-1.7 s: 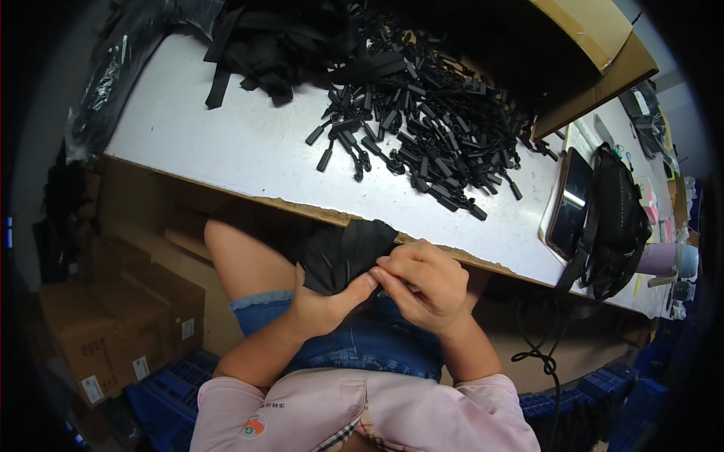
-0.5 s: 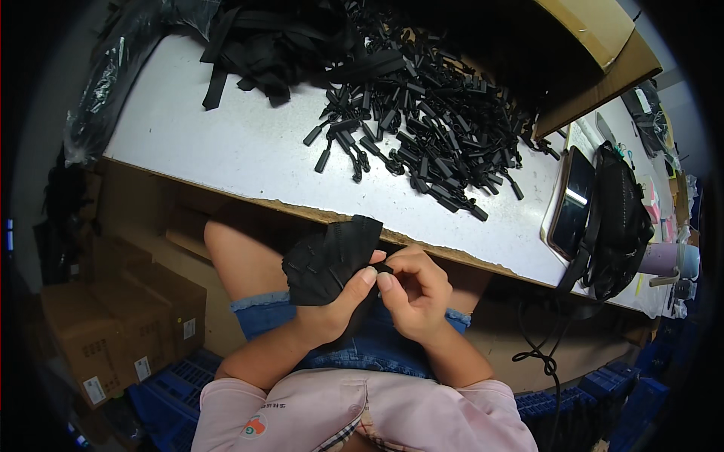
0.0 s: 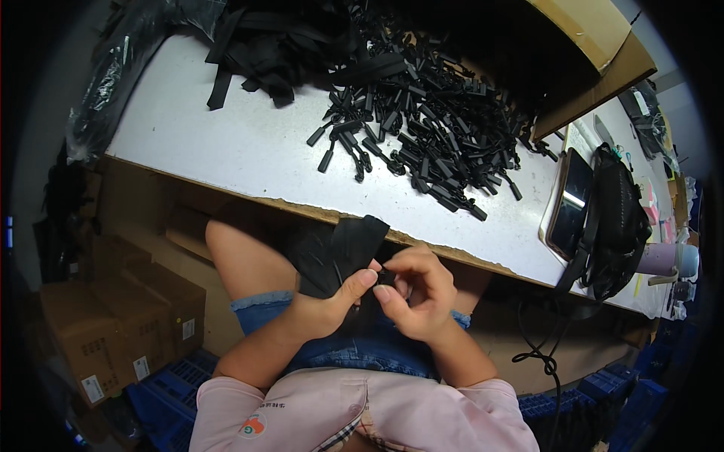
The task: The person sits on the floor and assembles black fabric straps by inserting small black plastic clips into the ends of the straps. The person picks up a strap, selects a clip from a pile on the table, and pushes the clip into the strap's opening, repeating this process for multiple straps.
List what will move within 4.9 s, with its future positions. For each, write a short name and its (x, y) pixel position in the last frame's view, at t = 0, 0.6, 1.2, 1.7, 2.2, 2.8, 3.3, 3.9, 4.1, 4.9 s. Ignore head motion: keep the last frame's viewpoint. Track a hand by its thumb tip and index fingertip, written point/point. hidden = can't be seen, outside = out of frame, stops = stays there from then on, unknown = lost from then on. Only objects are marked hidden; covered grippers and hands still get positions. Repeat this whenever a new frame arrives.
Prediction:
bundle of black fabric straps: (338, 257) (346, 252) (297, 254) (321, 247) (315, 252) (326, 257) (327, 258) (319, 263) (327, 271) (341, 277)
black plastic clip with pull tab: (354, 157) (354, 157) (354, 157) (352, 210) (365, 239) hidden hidden (371, 253) (375, 273) hidden
left hand: (372, 273)/(375, 254) (372, 285)/(371, 248) (339, 264)/(344, 255) (359, 260)/(357, 243) (361, 264)/(360, 245) (359, 273)/(366, 246) (363, 266)/(369, 235) (363, 286)/(367, 269) (369, 290)/(372, 272) (373, 292)/(380, 265)
right hand: (381, 277)/(389, 272) (367, 278)/(373, 261) (362, 236)/(358, 220) (379, 244)/(378, 233) (377, 261)/(380, 250) (378, 272)/(380, 270) (377, 267)/(381, 262) (378, 284)/(379, 280) (383, 286)/(386, 280) (384, 289)/(389, 279)

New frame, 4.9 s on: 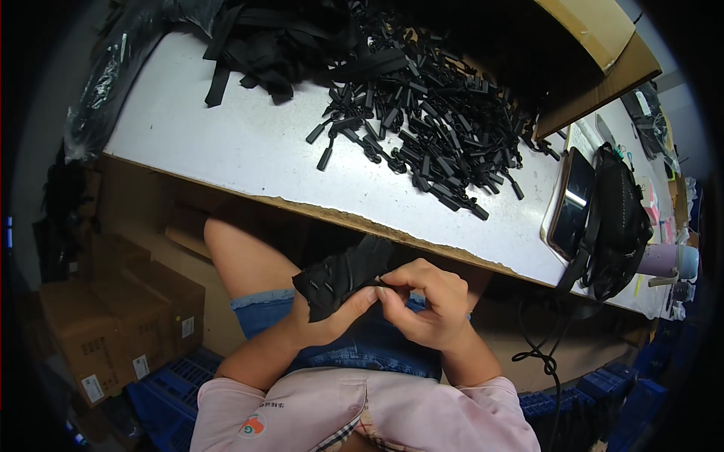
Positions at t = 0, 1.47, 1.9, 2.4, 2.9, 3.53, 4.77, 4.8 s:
bundle of black fabric straps: (340, 277) (341, 250) (311, 280) (440, 337) (441, 338) (427, 307) (333, 247) (334, 251)
left hand: (373, 291)/(380, 264) (367, 282)/(370, 261) (360, 288)/(355, 277) (407, 333)/(434, 315) (409, 333)/(434, 316) (395, 312)/(420, 290) (375, 270)/(366, 250) (376, 271)/(370, 254)
right hand: (384, 289)/(389, 279) (353, 274)/(357, 264) (368, 266)/(372, 257) (342, 256)/(345, 250) (346, 238)/(348, 221) (347, 245)/(351, 222) (415, 236)/(419, 222) (405, 249)/(407, 237)

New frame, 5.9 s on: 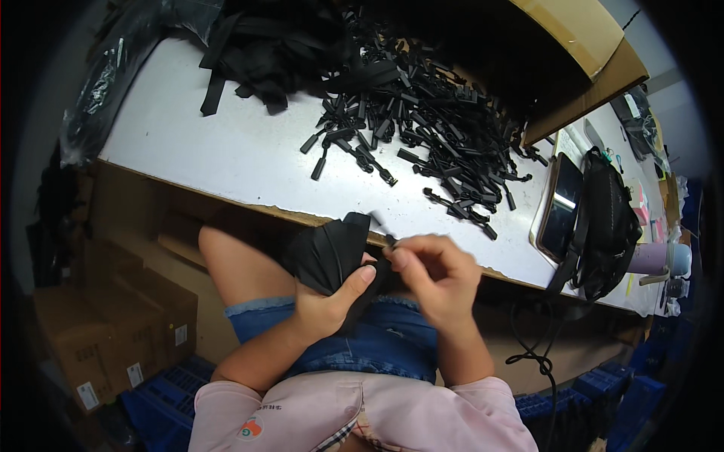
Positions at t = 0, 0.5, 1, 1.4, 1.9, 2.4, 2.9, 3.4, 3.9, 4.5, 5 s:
bundle of black fabric straps: (330, 255) (330, 269) (327, 258) (330, 261) (340, 272) (337, 284) (347, 268) (330, 259) (324, 247) (345, 262) (327, 262)
black plastic clip with pull tab: (384, 231) (372, 240) hidden hidden hidden hidden hidden hidden hidden hidden hidden
black plastic clip with pull tab: (445, 203) (445, 203) (445, 203) (445, 203) (445, 203) (445, 203) (445, 203) (445, 203) (422, 227) (390, 259) hidden
left hand: (369, 270)/(370, 259) (373, 277)/(374, 264) (367, 281)/(371, 264) (368, 277)/(373, 248) (371, 282)/(377, 254) (370, 288)/(370, 279) (374, 287)/(374, 274) (370, 279)/(370, 267) (361, 265)/(363, 257) (379, 276)/(380, 263) (368, 274)/(369, 253)
right hand: (400, 252)/(404, 246) (387, 273)/(392, 264) (385, 281)/(388, 278) (381, 278)/(385, 275) (381, 282)/(379, 280) (380, 293)/(386, 283) (373, 270)/(378, 242) (381, 279)/(379, 278) (412, 213)/(428, 200) (396, 275)/(392, 261) (382, 276)/(388, 266)

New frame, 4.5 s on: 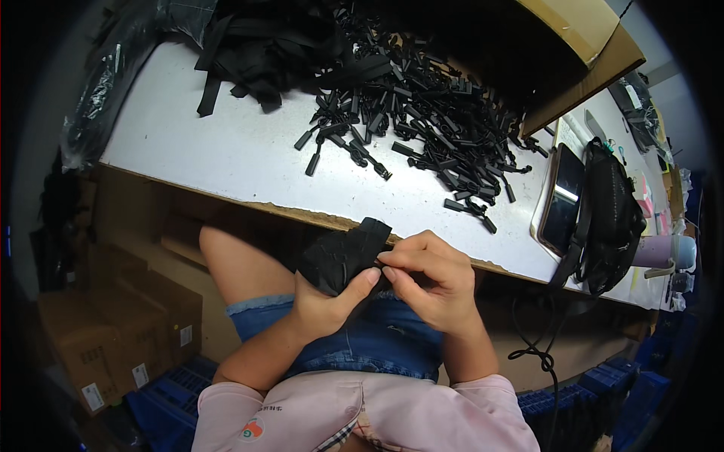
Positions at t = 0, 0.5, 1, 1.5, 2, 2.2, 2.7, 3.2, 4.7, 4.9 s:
bundle of black fabric straps: (340, 258) (322, 258) (331, 253) (328, 256) (326, 257) (320, 238) (342, 247) (322, 252) (317, 252) (320, 257)
black plastic clip with pull tab: (372, 160) (372, 160) (372, 160) (372, 160) (372, 160) (372, 160) (372, 160) (372, 160) (370, 234) (368, 239)
left hand: (375, 271)/(375, 258) (363, 270)/(364, 248) (365, 273)/(370, 251) (365, 269)/(370, 249) (356, 266)/(358, 260) (350, 259)/(354, 246) (365, 278)/(366, 273) (364, 277)/(359, 268) (364, 267)/(364, 245) (362, 269)/(362, 246)
right hand: (392, 270)/(387, 256) (378, 271)/(384, 261) (383, 271)/(384, 269) (376, 275)/(378, 272) (364, 289)/(371, 281) (357, 286)/(364, 271) (360, 276)/(359, 265) (378, 270)/(381, 258) (380, 265)/(386, 254) (376, 268)/(381, 262)

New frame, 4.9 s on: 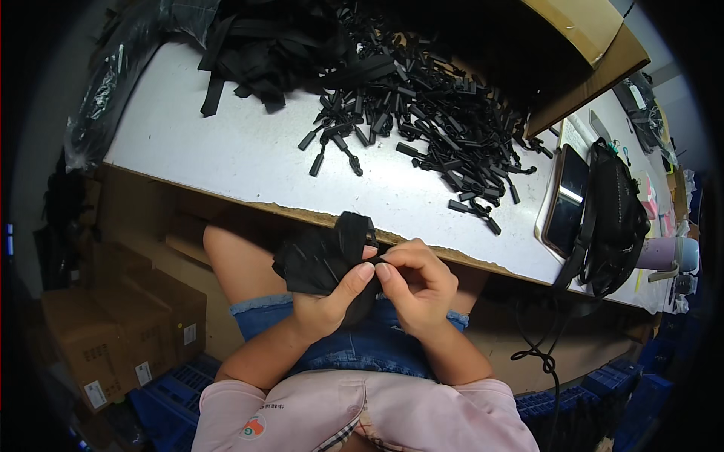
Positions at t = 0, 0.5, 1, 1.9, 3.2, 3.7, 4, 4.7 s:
bundle of black fabric straps: (324, 258) (332, 253) (335, 264) (320, 253) (312, 243) (333, 261) (338, 271) (325, 272)
black plastic clip with pull tab: hidden hidden hidden hidden hidden (384, 228) (383, 231) (373, 240)
left hand: (366, 270)/(366, 247) (369, 271)/(374, 251) (370, 274)/(376, 261) (351, 262)/(367, 261) (353, 256)/(355, 248) (381, 264)/(382, 259) (374, 266)/(375, 260) (371, 268)/(372, 252)
right hand: (380, 268)/(385, 263) (383, 269)/(386, 266) (381, 275)/(380, 274) (394, 285)/(391, 280) (416, 169)/(426, 163) (392, 261)/(397, 253) (391, 263)/(396, 254) (386, 268)/(392, 259)

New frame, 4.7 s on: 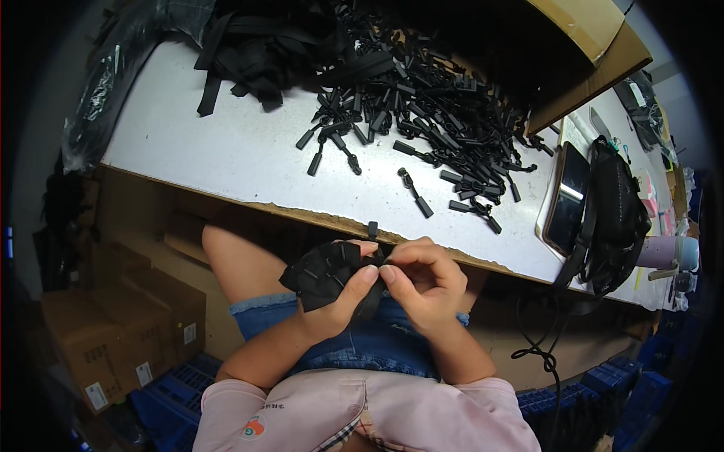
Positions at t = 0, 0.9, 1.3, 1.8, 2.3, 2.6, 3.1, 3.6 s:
bundle of black fabric straps: (325, 272) (329, 266) (327, 261) (338, 274) (288, 251) (269, 239) (276, 238) (258, 238)
left hand: (371, 268)/(372, 252) (372, 275)/(378, 258) (368, 275)/(371, 271) (371, 276)/(369, 281) (327, 251)/(332, 249) (296, 237)/(319, 250) (301, 235)/(322, 249) (278, 247)/(299, 237)
right hand: (387, 268)/(393, 259) (381, 279)/(379, 276) (382, 282)/(388, 272) (378, 293)/(383, 289) (356, 314)/(367, 298) outside/(425, 449) outside (369, 357)/(377, 281)

